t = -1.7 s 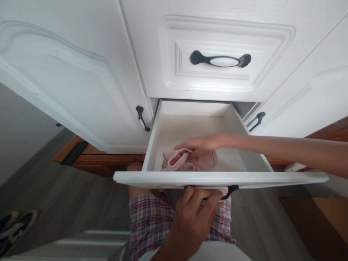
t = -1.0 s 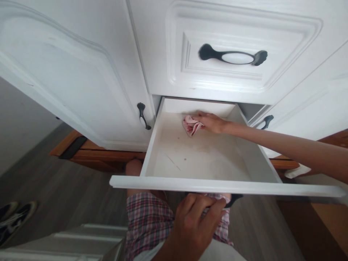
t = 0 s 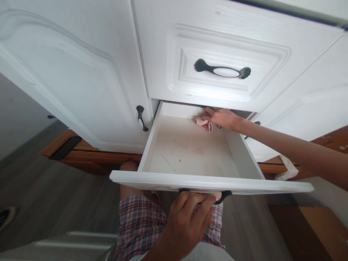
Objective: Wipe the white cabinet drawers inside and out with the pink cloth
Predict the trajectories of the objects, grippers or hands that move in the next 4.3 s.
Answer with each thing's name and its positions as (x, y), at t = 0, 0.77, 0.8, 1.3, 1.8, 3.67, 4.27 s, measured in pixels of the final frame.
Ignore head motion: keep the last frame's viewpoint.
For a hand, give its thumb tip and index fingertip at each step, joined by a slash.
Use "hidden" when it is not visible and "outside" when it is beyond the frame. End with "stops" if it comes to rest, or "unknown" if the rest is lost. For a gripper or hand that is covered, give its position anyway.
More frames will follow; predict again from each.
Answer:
pink cloth: (203, 123) (206, 126) (206, 127) (207, 128) hidden (169, 114) (164, 108)
left hand: (210, 207)/(216, 198) (207, 208)/(215, 198) (207, 208)/(215, 198) (207, 210)/(214, 198) (207, 212)/(215, 197) (208, 216)/(215, 197) (208, 215)/(215, 197)
right hand: (214, 123)/(204, 119) (213, 120)/(210, 122) (213, 121)/(210, 123) (212, 133)/(208, 125) unknown

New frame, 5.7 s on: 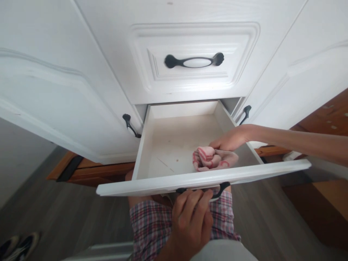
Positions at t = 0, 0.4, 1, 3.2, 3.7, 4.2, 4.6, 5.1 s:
pink cloth: hidden (234, 159) (158, 121) (257, 153) (282, 193) (259, 205) (261, 168) (258, 114)
white drawer with black handle: (196, 154) (191, 155) (192, 158) (190, 156) (190, 149) (192, 131) (189, 119) (189, 118)
left hand: (204, 206)/(212, 194) (206, 207)/(212, 192) (211, 206)/(213, 191) (202, 206)/(211, 190) (199, 189)/(209, 176) (190, 147)/(199, 136) (187, 130)/(196, 122) (184, 137)/(192, 128)

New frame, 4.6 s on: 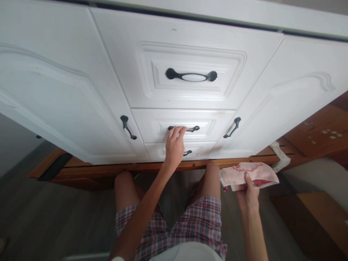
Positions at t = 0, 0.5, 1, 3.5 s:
pink cloth: (248, 175) (245, 125) (168, 105) (215, 189)
left hand: (181, 136)/(191, 129) (178, 142)/(186, 133) (150, 181)/(156, 179) (178, 162)/(181, 154)
right hand: (244, 172)/(247, 168) (234, 129)/(241, 123) (169, 123)/(168, 109) (216, 184)/(221, 182)

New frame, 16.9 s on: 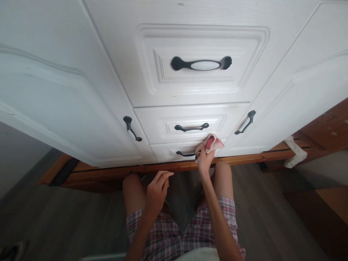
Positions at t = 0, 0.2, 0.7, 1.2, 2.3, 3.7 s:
pink cloth: hidden (183, 145) (151, 158) hidden (226, 163) hidden
white drawer with black handle: (191, 123) (191, 123) (191, 123) (191, 123) (191, 123) (195, 143)
left hand: (166, 178)/(174, 175) (157, 187)/(163, 183) (175, 181)/(183, 174) (185, 167)/(189, 157) (184, 165)/(187, 155) (197, 167)/(205, 160)

